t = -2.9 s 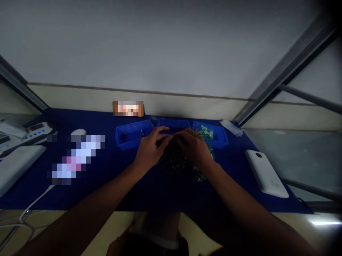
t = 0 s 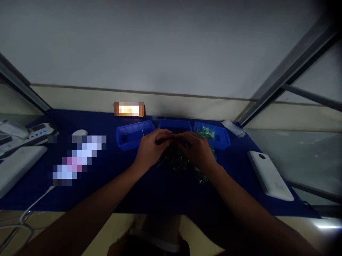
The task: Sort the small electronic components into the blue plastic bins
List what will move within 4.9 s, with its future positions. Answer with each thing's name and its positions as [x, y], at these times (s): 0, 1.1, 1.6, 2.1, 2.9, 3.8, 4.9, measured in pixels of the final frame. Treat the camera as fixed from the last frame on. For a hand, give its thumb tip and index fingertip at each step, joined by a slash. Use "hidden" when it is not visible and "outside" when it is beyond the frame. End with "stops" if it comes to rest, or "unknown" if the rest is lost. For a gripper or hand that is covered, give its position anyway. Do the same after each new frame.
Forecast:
small dark component with wire leads: [174, 139] [173, 136] [175, 138] [180, 130] [190, 126] hidden hidden
left hand: [172, 140]/[172, 135] [171, 139]/[170, 138] [173, 140]/[168, 133] [174, 139]/[171, 132] [183, 163]/[186, 146] [177, 147]/[181, 145] [175, 140]/[178, 139]
right hand: [180, 141]/[174, 139] [181, 139]/[172, 135] [179, 141]/[172, 137] [184, 134]/[181, 132] [190, 128]/[194, 139] [185, 143]/[181, 146] [178, 139]/[173, 136]

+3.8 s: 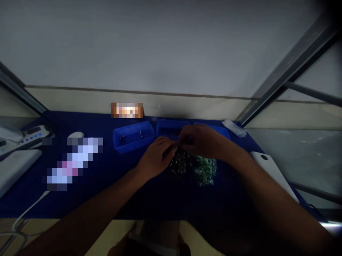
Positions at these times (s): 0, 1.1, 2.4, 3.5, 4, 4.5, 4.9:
small dark component with wire leads: [177, 144] [174, 140] [172, 137] hidden hidden hidden hidden
left hand: [175, 149]/[180, 147] [173, 142]/[176, 141] [169, 141]/[171, 135] [162, 140]/[168, 128] [159, 140]/[168, 134] [164, 142]/[173, 133] [166, 145]/[176, 133]
right hand: [184, 145]/[180, 148] [176, 140]/[171, 138] [178, 141]/[174, 140] [172, 152]/[167, 151] [177, 145]/[167, 141] [177, 141]/[169, 137] [177, 141]/[174, 137]

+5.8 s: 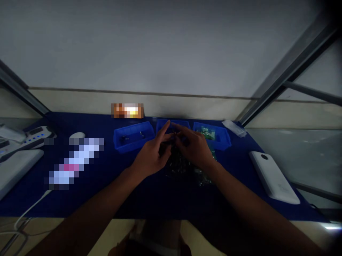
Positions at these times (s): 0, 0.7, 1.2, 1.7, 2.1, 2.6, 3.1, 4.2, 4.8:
pile of small dark electronic components: [176, 164] [176, 164] [176, 164] [176, 164] [176, 164] [183, 164] [182, 162] [172, 158] [172, 158]
small dark component with wire leads: [175, 138] [171, 136] [170, 136] [173, 138] [180, 130] [180, 130] [179, 130] hidden hidden
left hand: [172, 148]/[170, 121] [170, 139]/[173, 132] [169, 138]/[168, 133] [170, 137]/[166, 128] [178, 154]/[179, 150] [187, 175]/[192, 165] [179, 161]/[184, 160] [171, 138]/[168, 128] [171, 138]/[168, 126]
right hand: [179, 138]/[171, 126] [175, 140]/[172, 137] [176, 139]/[170, 136] [175, 142]/[171, 140] [181, 130]/[181, 136] [181, 130]/[181, 136] [181, 131]/[181, 136] [176, 140]/[173, 135] [177, 140]/[169, 131]

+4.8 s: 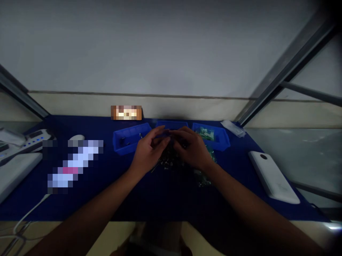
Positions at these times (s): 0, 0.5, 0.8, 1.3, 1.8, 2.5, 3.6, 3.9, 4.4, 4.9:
small dark component with wire leads: [171, 138] [170, 138] [170, 138] [169, 137] [170, 138] [169, 140] [170, 138] [169, 138] [169, 137] [160, 133]
left hand: [169, 139]/[166, 127] [170, 142]/[173, 138] [168, 142]/[171, 137] [168, 139]/[169, 139] [169, 141]/[170, 137] [168, 142]/[166, 138] [169, 142]/[171, 138] [168, 142]/[168, 138] [169, 141]/[164, 133] [156, 133]/[162, 131]
right hand: [175, 141]/[167, 132] [173, 138]/[172, 136] [174, 141]/[171, 138] [174, 141]/[169, 136] [175, 143]/[169, 139] [173, 142]/[172, 138] [176, 143]/[170, 140] [173, 141]/[171, 137] [173, 141]/[172, 135] [176, 137]/[173, 133]

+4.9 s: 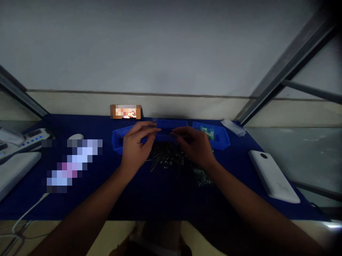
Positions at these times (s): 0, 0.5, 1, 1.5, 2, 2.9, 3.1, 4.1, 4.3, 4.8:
small dark component with wire leads: hidden hidden hidden hidden [165, 140] [166, 138] [167, 137] [166, 135] [169, 136] [174, 130]
left hand: [155, 132]/[161, 130] [147, 134]/[150, 135] [153, 136]/[158, 136] [160, 137]/[165, 132] [166, 139]/[173, 135] [168, 140]/[164, 135] [167, 139]/[166, 133] [165, 139]/[166, 139] [167, 139]/[167, 134] [171, 142]/[172, 140]
right hand: [175, 136]/[172, 132] [175, 138]/[171, 135] [168, 155]/[163, 153] [170, 147]/[164, 146] [170, 143]/[165, 141] [172, 142]/[165, 139] [173, 140]/[166, 135] [176, 137]/[166, 133] [174, 139]/[167, 134] [177, 133]/[173, 133]

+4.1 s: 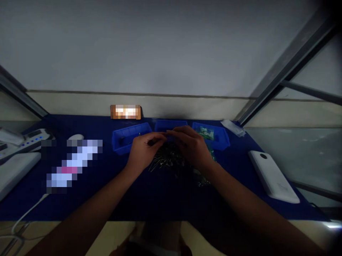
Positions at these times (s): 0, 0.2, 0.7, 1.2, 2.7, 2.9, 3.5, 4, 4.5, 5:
pile of small dark electronic components: [167, 159] [167, 159] [167, 159] [174, 164] [171, 158] stops
small dark component with wire leads: [166, 135] [169, 137] [174, 130] [178, 129] hidden hidden hidden hidden hidden hidden
left hand: [165, 139]/[167, 139] [167, 139]/[167, 135] [171, 143]/[172, 140] [186, 190]/[192, 169] [168, 142]/[168, 138] [168, 144]/[168, 137] [167, 141]/[165, 126] [167, 140]/[169, 131] [166, 140]/[167, 136] [168, 139]/[164, 128]
right hand: [176, 138]/[166, 133] [174, 139]/[167, 135] [177, 133]/[174, 133] [179, 128]/[177, 136] [173, 140]/[169, 136] [171, 140]/[169, 138] [174, 144]/[168, 137] [176, 139]/[173, 133] [173, 139]/[170, 137] [174, 141]/[169, 140]

